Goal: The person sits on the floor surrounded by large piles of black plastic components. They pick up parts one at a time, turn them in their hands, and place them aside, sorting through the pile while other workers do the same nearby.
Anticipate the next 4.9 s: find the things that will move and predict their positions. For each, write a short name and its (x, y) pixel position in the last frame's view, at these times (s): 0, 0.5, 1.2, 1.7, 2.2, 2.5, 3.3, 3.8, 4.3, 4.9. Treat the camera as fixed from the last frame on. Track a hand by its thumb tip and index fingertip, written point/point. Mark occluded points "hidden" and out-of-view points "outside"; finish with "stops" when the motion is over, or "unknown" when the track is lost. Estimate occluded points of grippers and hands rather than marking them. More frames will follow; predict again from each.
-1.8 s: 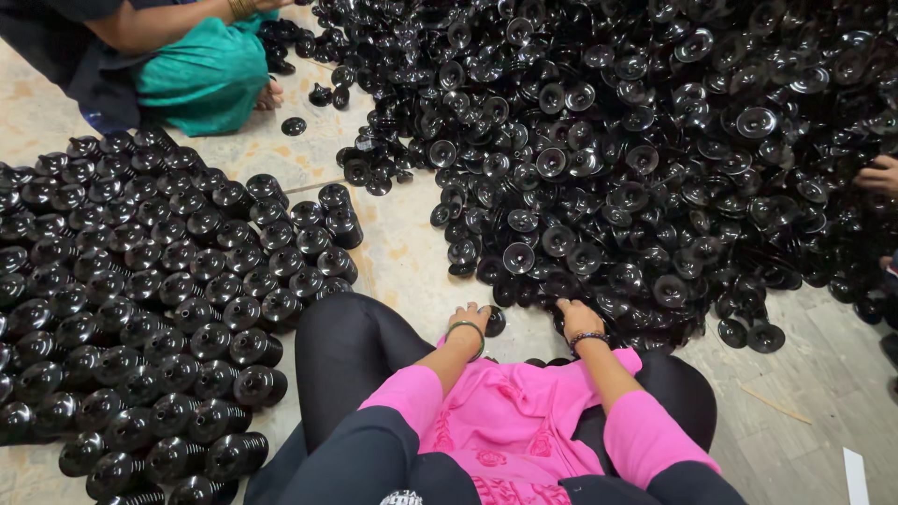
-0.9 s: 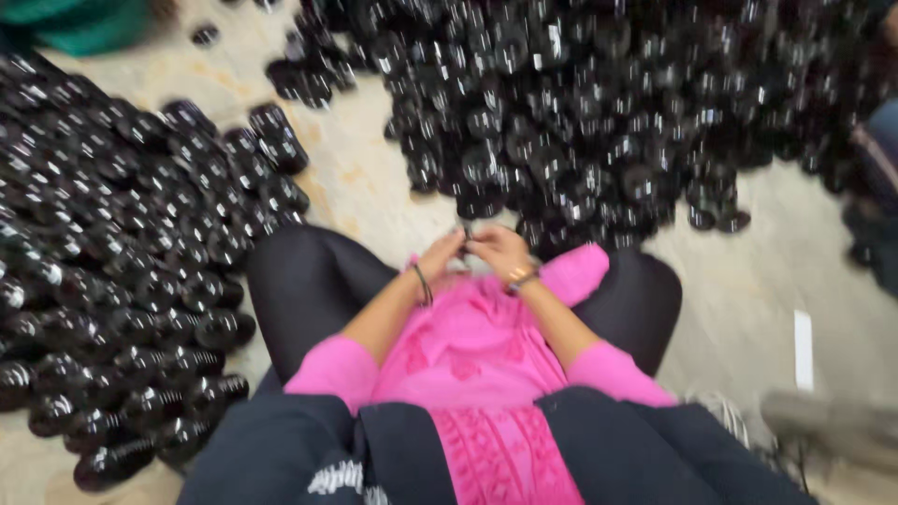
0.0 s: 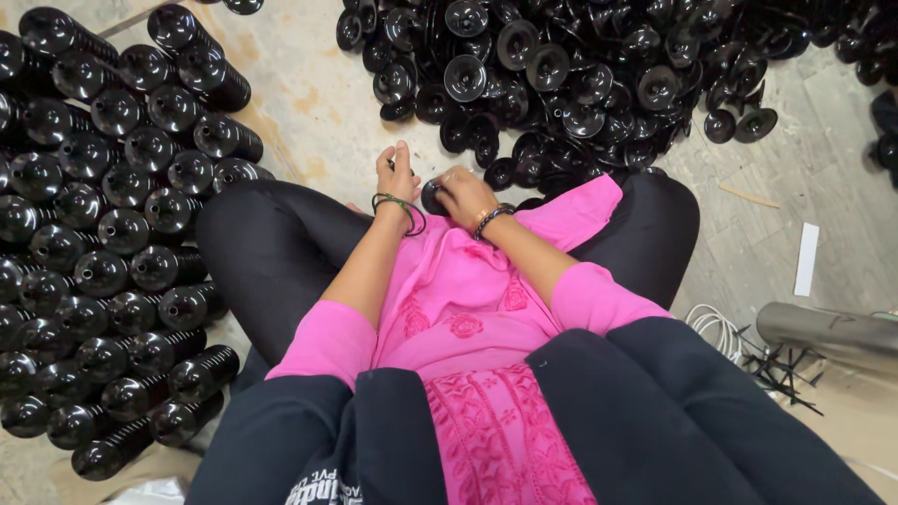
black plastic disc: (457, 132) (457, 137) (436, 198) hidden hidden hidden hidden hidden hidden hidden
left hand: (402, 140)/(398, 145) (423, 149)/(421, 160) (414, 152)/(409, 157) (413, 146)/(409, 154) (416, 146)/(412, 156) (415, 140)/(413, 153) (442, 150)/(445, 136) (413, 141)/(413, 154) (414, 135)/(415, 151) (399, 125)/(418, 135)
right hand: (432, 186)/(429, 172) (458, 144)/(471, 113) (445, 203)/(437, 197) (434, 174)/(428, 168) (441, 168)/(432, 163) (437, 169)/(437, 165) (459, 168)/(454, 152) (449, 183)/(443, 180) (444, 182)/(442, 178) (479, 126)/(478, 123)

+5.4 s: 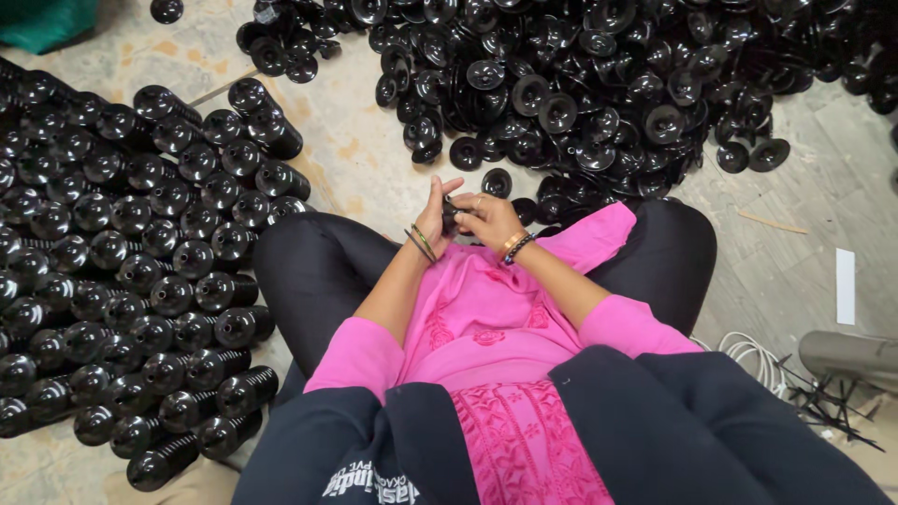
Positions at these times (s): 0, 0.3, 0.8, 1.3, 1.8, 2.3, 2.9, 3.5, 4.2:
black plastic disc: (497, 184) (472, 187) (465, 214) hidden hidden hidden hidden hidden hidden
black plastic disc: hidden hidden (502, 184) (502, 184) (517, 202) (469, 191) hidden hidden hidden
left hand: (431, 173)/(464, 176) (427, 157)/(429, 150) (460, 186)/(470, 204) (458, 196)/(461, 206) (468, 199)/(469, 205) (453, 195)/(477, 201) (428, 184)/(459, 190) (461, 191)/(469, 172) (446, 181)/(467, 200)
right hand: (459, 217)/(453, 204) (478, 192)/(476, 183) (466, 219)/(464, 212) (477, 207)/(470, 188) (519, 195)/(509, 186) (478, 206)/(479, 179) (477, 205)/(477, 197) (479, 222)/(474, 210) (475, 223)/(471, 219)

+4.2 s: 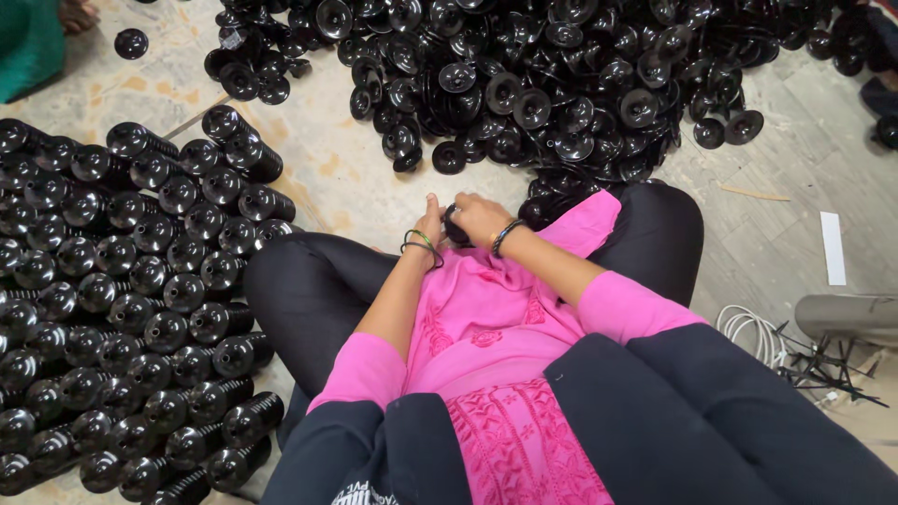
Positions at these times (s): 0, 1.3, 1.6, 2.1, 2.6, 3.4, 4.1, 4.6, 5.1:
stack of black plastic discs: (455, 227) (483, 197) (468, 188) (453, 153) (332, 198) (284, 210) stops
black plastic disc: hidden hidden hidden hidden hidden hidden (503, 197) (455, 185) (440, 219)
left hand: (430, 187)/(452, 204) (475, 213)/(478, 193) (464, 207)/(469, 192) (473, 188)/(473, 162) (380, 210)/(362, 192) (546, 224)/(521, 183) (370, 185)/(386, 191) (399, 179)/(427, 189) (423, 181)/(457, 189)
right hand: (462, 225)/(459, 222) (505, 180)/(501, 174) (483, 177)/(480, 170) (485, 198)/(481, 170) (544, 200)/(544, 189) (546, 160)/(538, 119) (441, 222)/(435, 204) (466, 196)/(467, 181) (446, 222)/(439, 206)

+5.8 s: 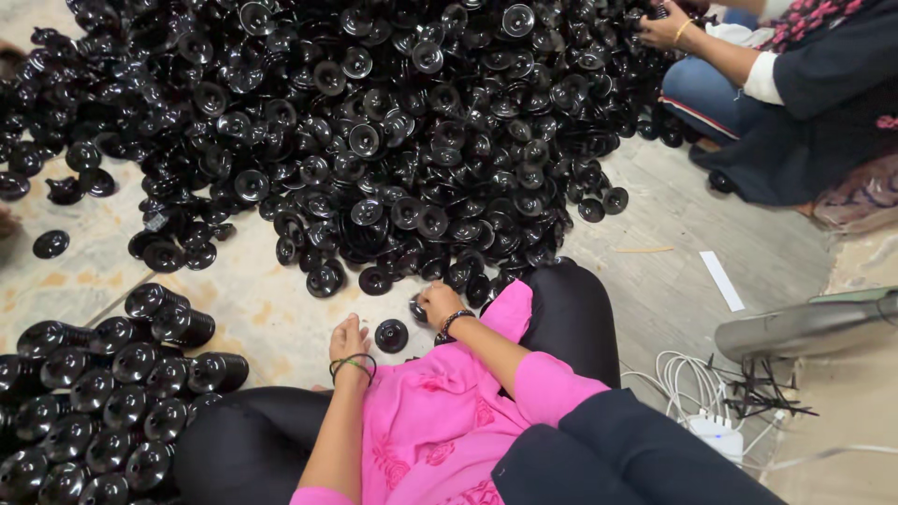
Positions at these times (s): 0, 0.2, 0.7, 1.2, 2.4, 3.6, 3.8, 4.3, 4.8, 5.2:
black plastic disc: (421, 307) (381, 338) hidden hidden hidden hidden hidden hidden hidden hidden
black plastic disc: hidden hidden hidden hidden hidden (345, 285) (368, 296) (381, 342) hidden hidden
black plastic disc: hidden hidden hidden hidden hidden (311, 318) (311, 318) (311, 318) (307, 328) (335, 304)
left hand: (351, 306)/(358, 311) (366, 321)/(380, 323) (343, 317)/(370, 318) (360, 315)/(389, 313) (350, 316)/(374, 330) (322, 311)/(323, 310) (337, 302)/(353, 302) (322, 318)/(317, 318) (326, 321)/(315, 307) (330, 295)/(324, 279)
right hand: (413, 310)/(410, 307) (396, 328)/(393, 321) (436, 314)/(441, 313) (396, 339)/(391, 331) (372, 332)/(371, 329) (342, 300)/(324, 275) (368, 315)/(362, 289) (389, 339)/(390, 338) (369, 321)/(361, 314) (362, 289)/(366, 260)

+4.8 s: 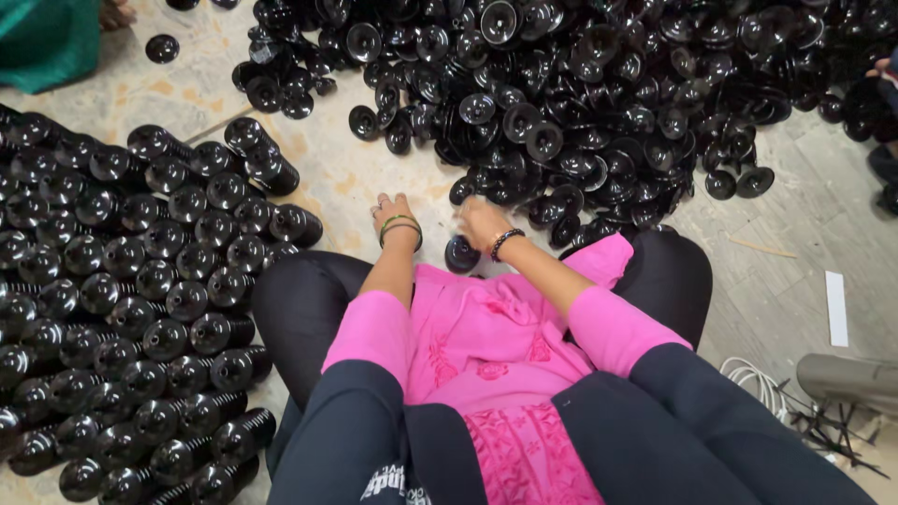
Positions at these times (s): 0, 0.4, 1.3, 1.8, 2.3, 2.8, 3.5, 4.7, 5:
black plastic disc: (384, 212) (419, 198) (450, 245) hidden hidden hidden hidden hidden hidden
black plastic disc: (464, 191) (450, 190) (456, 248) (461, 253) hidden hidden hidden hidden hidden
left hand: (410, 212)/(403, 194) (423, 186)/(421, 168) (437, 226)/(456, 212) (419, 208)/(436, 220) (450, 221)/(461, 240) (456, 222)/(463, 234) (460, 227)/(457, 232) (445, 221)/(446, 224) (454, 234)/(458, 248)
right hand: (455, 225)/(449, 216) (460, 191)/(471, 161) (465, 248)/(463, 238) (471, 249)/(461, 243) (460, 249)/(451, 245) (478, 137)/(473, 125) (445, 117)/(444, 112) (475, 256)/(467, 234) (473, 258)/(467, 233)

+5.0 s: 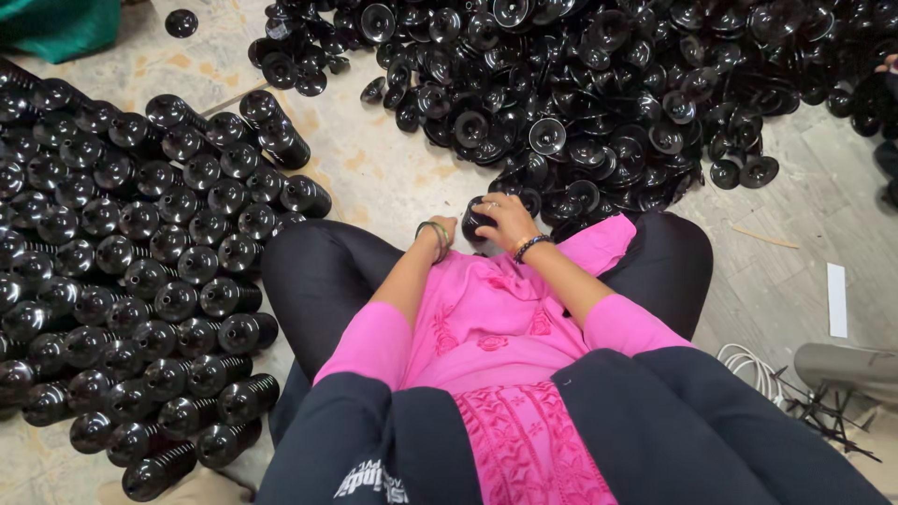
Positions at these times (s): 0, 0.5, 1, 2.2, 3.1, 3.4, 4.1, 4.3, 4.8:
stack of black plastic discs: (478, 223) (485, 203) (479, 207) (466, 213) (372, 193) (338, 186) stops
black plastic disc: hidden hidden hidden hidden hidden hidden hidden (500, 169) (430, 216)
left hand: (460, 209)/(463, 223) (477, 205)/(473, 207) (463, 220)/(453, 189) (459, 201)/(462, 206) (373, 183)/(373, 172) (410, 187)/(395, 161) (451, 201)/(444, 203) (455, 189)/(452, 194) (404, 176)/(425, 181)
right hand: (478, 233)/(472, 207) (506, 205)/(507, 183) (505, 207)/(505, 189) (469, 237)/(471, 205) (487, 154)/(486, 142) (489, 159)/(485, 155) (491, 175)/(482, 166) (481, 176)/(482, 153) (453, 171)/(442, 155)

